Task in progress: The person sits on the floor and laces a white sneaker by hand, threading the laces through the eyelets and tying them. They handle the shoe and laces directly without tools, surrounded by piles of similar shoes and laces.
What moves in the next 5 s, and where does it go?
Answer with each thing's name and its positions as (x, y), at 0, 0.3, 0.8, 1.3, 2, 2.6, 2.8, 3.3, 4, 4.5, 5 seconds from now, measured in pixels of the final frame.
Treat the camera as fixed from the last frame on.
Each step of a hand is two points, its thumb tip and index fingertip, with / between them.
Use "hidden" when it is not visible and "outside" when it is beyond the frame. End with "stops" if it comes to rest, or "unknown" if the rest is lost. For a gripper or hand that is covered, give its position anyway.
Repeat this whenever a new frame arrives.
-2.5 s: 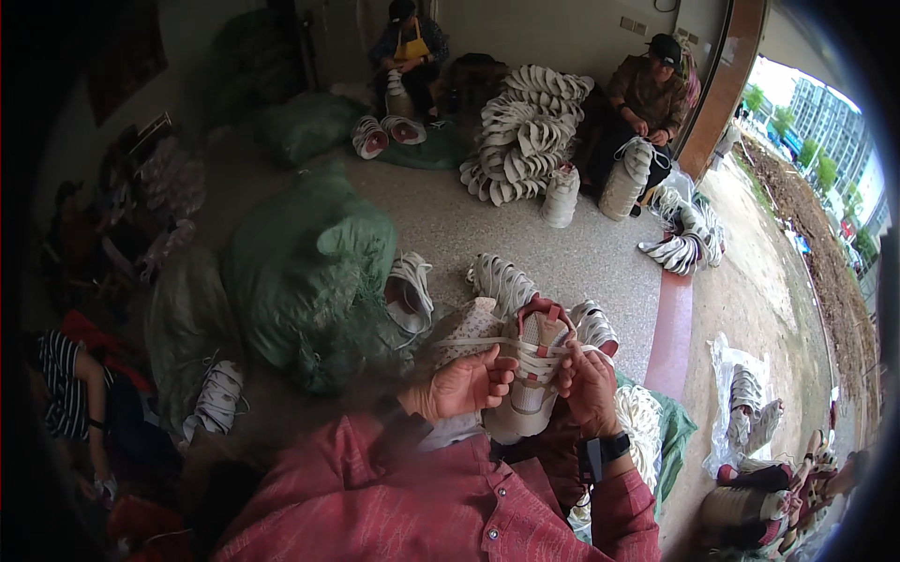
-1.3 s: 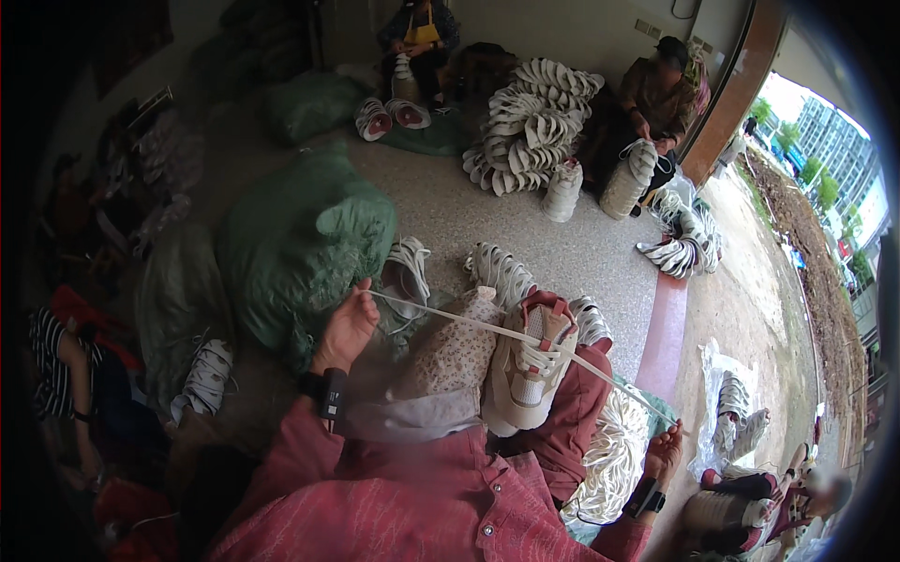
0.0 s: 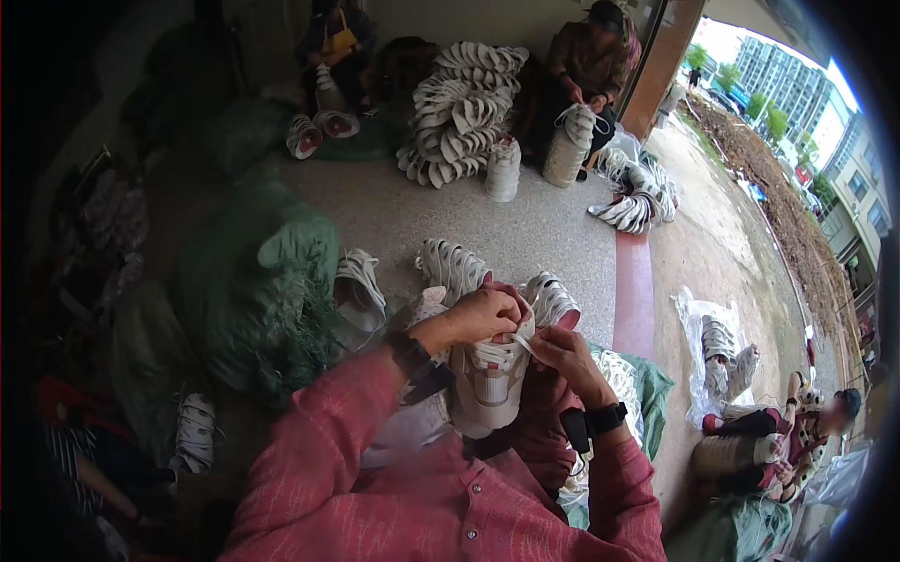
white flat shoelace: (498, 351) (500, 348) (498, 352) (501, 352) (499, 344) (491, 344) (487, 343) (488, 341) (490, 343) (488, 344) (480, 339)
left hand: (508, 329)/(513, 321) (510, 334)/(512, 336) (508, 341)/(512, 336) (504, 343)/(505, 338) (448, 215)/(447, 214) (436, 351)/(432, 365) (439, 349)/(452, 353) (411, 297)/(429, 297) (304, 319)/(317, 308) (344, 314)/(357, 324) (461, 332)/(460, 329)
right hand: (538, 342)/(534, 348) (538, 341)/(532, 349) (525, 335)/(526, 336) (531, 341)/(526, 320) (524, 333)/(525, 325) (531, 320)/(524, 308) (508, 323)/(510, 314) (513, 291)/(520, 294) (655, 336)/(638, 343) (595, 364)/(591, 362) (495, 340)/(494, 334)

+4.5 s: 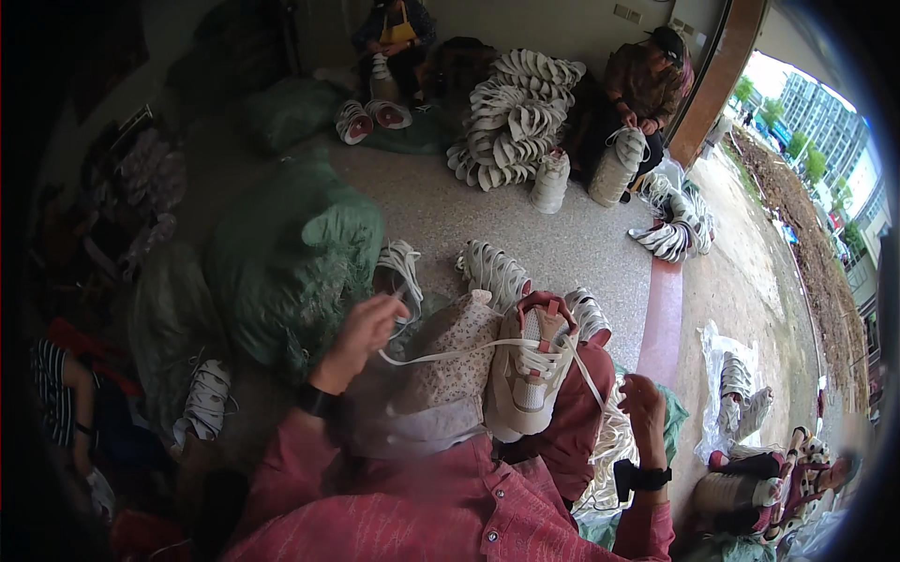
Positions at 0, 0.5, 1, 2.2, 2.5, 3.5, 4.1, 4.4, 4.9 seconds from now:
white flat shoelace: (533, 351) (525, 346) (519, 347) (524, 352) (539, 351) (539, 349) (561, 344) (568, 349) (560, 348)
left hand: (393, 302)/(404, 315) (508, 336)/(506, 333) (509, 337)/(501, 339) (508, 345)/(513, 329) (527, 353)/(524, 337) (516, 357)/(502, 346) (554, 356)/(554, 343) (564, 361)/(559, 350) (558, 375)/(551, 367)
right hand: (627, 384)/(623, 382) (539, 348)/(538, 342) (527, 345)/(527, 349) (530, 338)/(518, 331) (573, 316)/(572, 315) (658, 311)/(647, 314) (579, 347)/(567, 331) (570, 340)/(567, 330) (568, 341)/(567, 334)

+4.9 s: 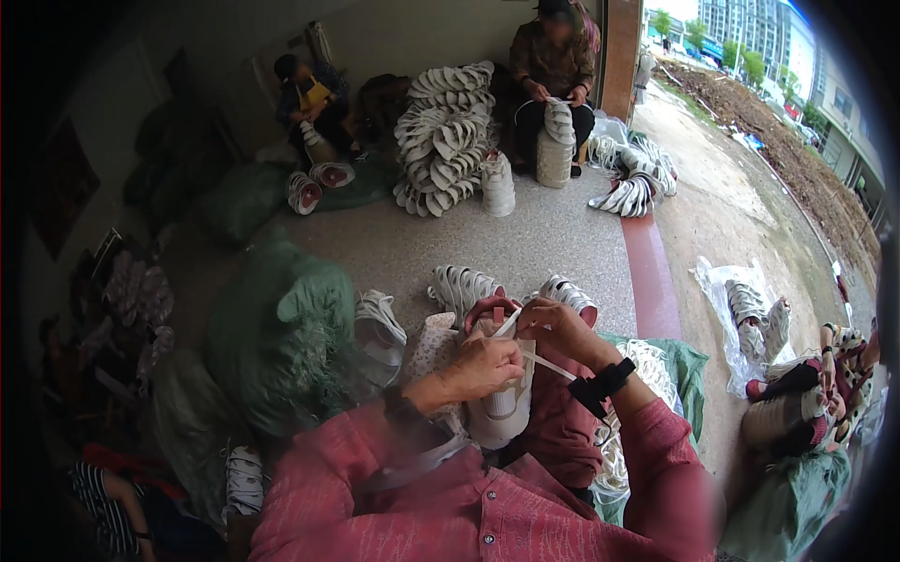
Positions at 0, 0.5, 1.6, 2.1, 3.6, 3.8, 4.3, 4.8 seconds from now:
white sneaker with red lining: (502, 377) (500, 374) (498, 372) (496, 373) (491, 376) (486, 389) (496, 385) (500, 365)
white flat shoelace: (517, 346) (505, 358) (500, 357) (499, 356) (496, 357) (524, 345) (506, 367) (499, 342)
left hand: (522, 372)/(513, 367) (493, 324)/(494, 311) (479, 341)/(500, 311) (506, 322)/(516, 320) (514, 330)/(508, 338) (527, 348)/(524, 349) (507, 366)/(519, 343) (414, 290)/(422, 296)
right hand: (526, 336)/(522, 330) (541, 345)/(538, 338) (543, 328)/(538, 352) (541, 319)/(536, 350) (524, 334)/(521, 332) (482, 358)/(477, 330) (499, 360)/(484, 352) (618, 278)/(599, 280)

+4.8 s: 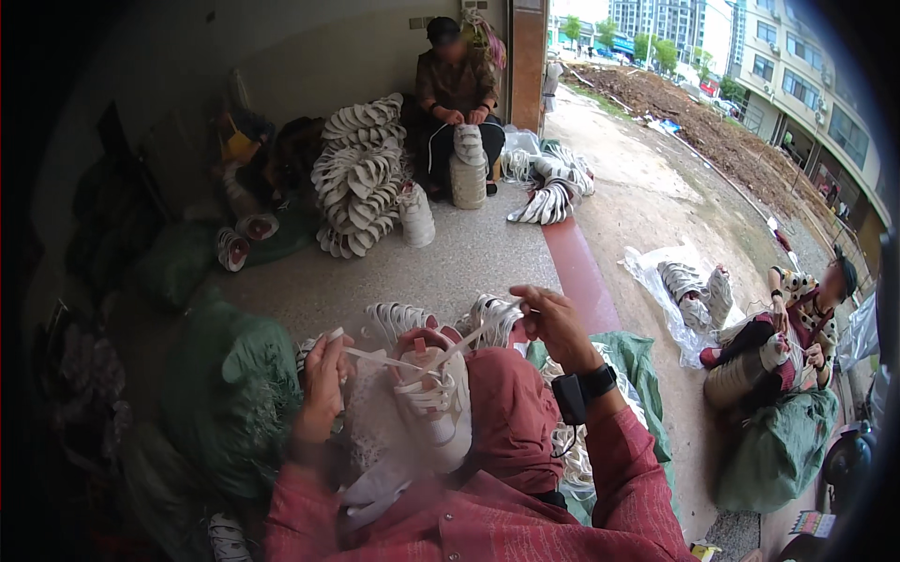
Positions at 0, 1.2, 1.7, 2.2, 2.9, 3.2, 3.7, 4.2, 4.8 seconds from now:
white sneaker with red lining: (433, 393) (434, 396) (434, 396) (408, 403) (419, 406) (416, 400) (430, 398) stops
white flat shoelace: (427, 372) (429, 380) (429, 380) (405, 388) (417, 393) (409, 382) (424, 378) stops
left hand: (340, 336)/(349, 340) (306, 360)/(329, 359) (331, 362)/(328, 372) (348, 333)/(364, 326) (440, 337)/(453, 358) (374, 321)/(409, 333) (305, 357)/(310, 351) (276, 357)/(282, 344) (323, 366)/(314, 354)
right hand: (531, 290)/(514, 295) (528, 339)/(515, 339) (528, 342)/(516, 341) (499, 327)/(476, 334) (433, 381)/(424, 369) (444, 313)/(433, 316) (544, 320)/(530, 326) (548, 320)/(534, 320) (546, 329)/(540, 325)

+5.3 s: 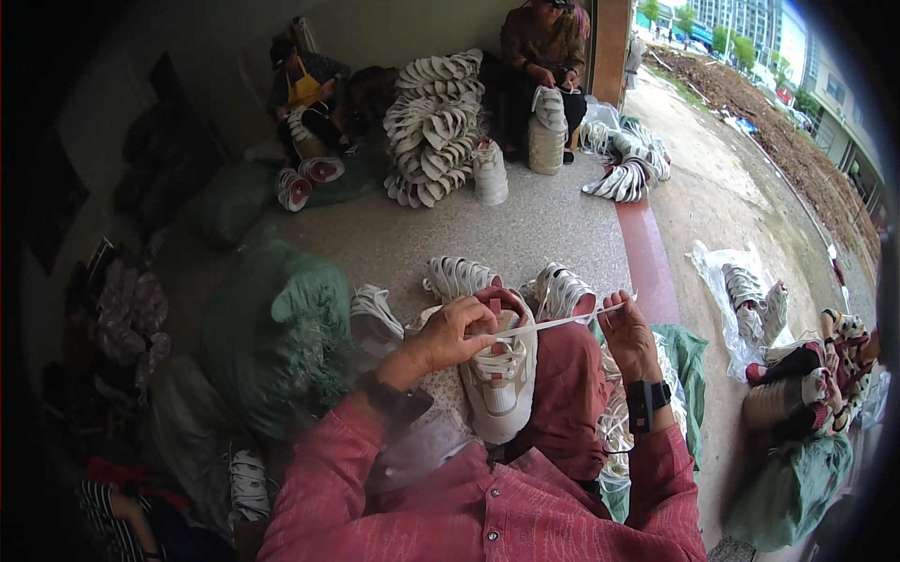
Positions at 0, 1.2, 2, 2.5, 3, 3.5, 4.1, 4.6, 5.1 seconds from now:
left hand: (490, 339)/(489, 327) (507, 337)/(513, 333) (510, 332)/(515, 328) (516, 336)/(520, 328) (510, 338)/(514, 334) (511, 340)/(514, 335) (511, 335)/(523, 327) (511, 334)/(517, 330) (453, 285)/(452, 280)
right hand: (629, 300)/(620, 293) (530, 341)/(530, 342) (532, 334)/(536, 337) (517, 331)/(526, 329) (541, 326)/(532, 335) (534, 334)/(529, 339) (536, 342)/(535, 346) (536, 339)/(533, 336) (525, 326)/(519, 322)

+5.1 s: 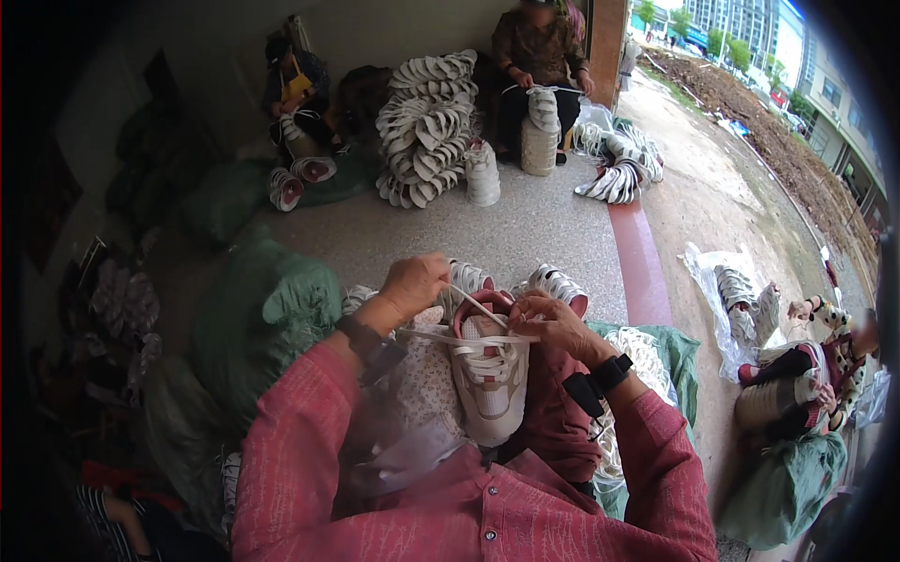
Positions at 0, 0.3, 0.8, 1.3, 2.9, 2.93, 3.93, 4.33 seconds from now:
left hand: (446, 287)/(444, 282) (438, 308)/(439, 291) (505, 332)/(506, 324) (505, 335)/(510, 328) (465, 352)/(479, 343) (464, 352)/(478, 344) (503, 348)/(504, 347) (506, 329)/(509, 331)
right hand: (518, 328)/(512, 325) (538, 328)/(529, 313) (533, 335)/(534, 328) (527, 340)/(524, 331) (540, 320)/(529, 320) (539, 320)/(529, 320) (533, 331)/(534, 323) (531, 344)/(523, 332)

